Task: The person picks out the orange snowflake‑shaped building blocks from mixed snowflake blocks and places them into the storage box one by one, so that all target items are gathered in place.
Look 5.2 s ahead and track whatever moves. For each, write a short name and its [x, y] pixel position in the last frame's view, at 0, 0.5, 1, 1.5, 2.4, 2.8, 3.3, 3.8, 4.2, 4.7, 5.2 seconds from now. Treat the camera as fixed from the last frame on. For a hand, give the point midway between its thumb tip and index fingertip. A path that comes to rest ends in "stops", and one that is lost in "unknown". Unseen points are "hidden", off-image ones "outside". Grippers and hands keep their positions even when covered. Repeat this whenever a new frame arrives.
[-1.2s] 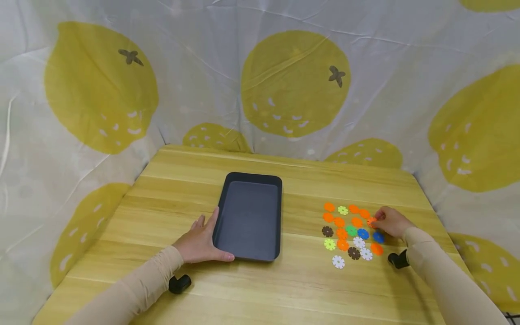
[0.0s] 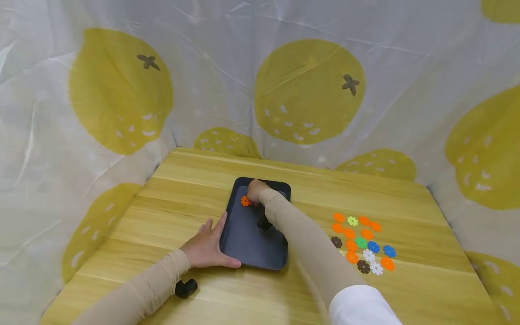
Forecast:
orange snowflake block: [375, 227] [375, 227] [375, 227] [375, 220] [361, 192] [273, 181] [256, 199] stops
orange snowflake block: [364, 221] [364, 221] [364, 221] [364, 221] [364, 221] [364, 221] [364, 221] [364, 221] [364, 221] [365, 217] [373, 211]
right hand: [244, 200] [260, 182] [363, 206] [371, 223] [356, 190] [273, 179] [257, 194] [309, 179] [362, 208] [361, 217] [376, 205]

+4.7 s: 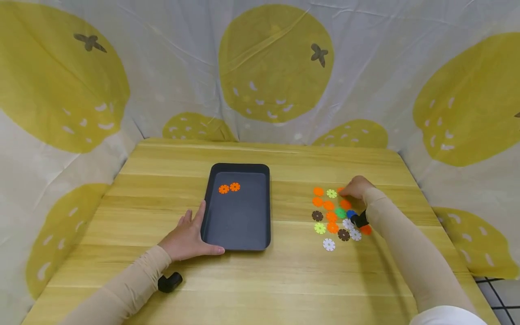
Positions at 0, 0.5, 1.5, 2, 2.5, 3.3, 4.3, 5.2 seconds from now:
orange snowflake block: [342, 192] [350, 186] [246, 184] stops
orange snowflake block: [345, 204] [345, 204] [345, 204] [345, 204] [345, 204] [347, 202] [237, 183] [226, 209]
right hand: [339, 193] [352, 180] [245, 180] [257, 169] [342, 187] [340, 203] [235, 182] [262, 171]

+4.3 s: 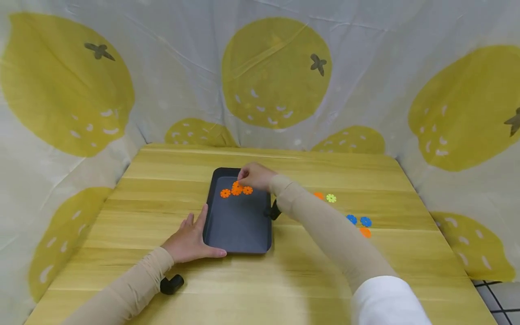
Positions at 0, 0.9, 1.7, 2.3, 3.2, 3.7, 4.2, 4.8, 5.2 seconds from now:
orange snowflake block: [237, 186] [227, 212] stops
orange snowflake block: hidden hidden [318, 196] [316, 193] [238, 203] stops
right hand: [235, 185] [262, 174] [314, 198] [311, 190] [238, 197] [251, 193] [308, 200] [314, 207] [313, 203]

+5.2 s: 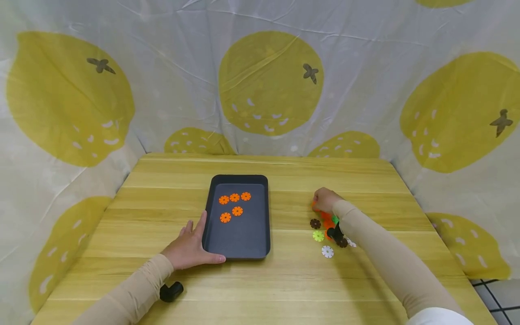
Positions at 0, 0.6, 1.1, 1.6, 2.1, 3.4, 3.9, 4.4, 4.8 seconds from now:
orange snowflake block: [314, 205] [262, 191] [220, 231] stops
orange snowflake block: [325, 216] [325, 216] [325, 216] [325, 216] [325, 216] [304, 191] [240, 215] [237, 225] [237, 225]
right hand: [310, 207] [256, 192] [218, 229] [229, 217] [311, 203] [300, 190] [239, 207] [236, 218] [295, 208]

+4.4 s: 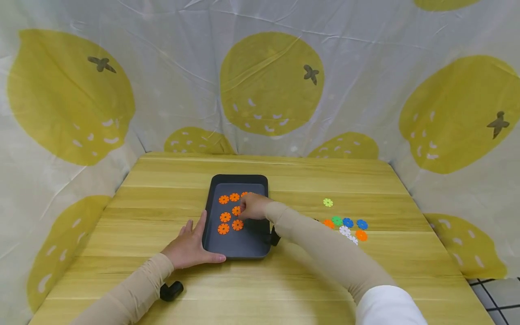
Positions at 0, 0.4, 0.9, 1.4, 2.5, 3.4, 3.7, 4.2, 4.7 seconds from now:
orange snowflake block: [361, 236] [360, 234] [360, 233] [363, 233] [249, 195] [226, 211] stops
right hand: [237, 217] [295, 207] [349, 233] [357, 235] [247, 197] [259, 196] [309, 210] [321, 226] [324, 222]

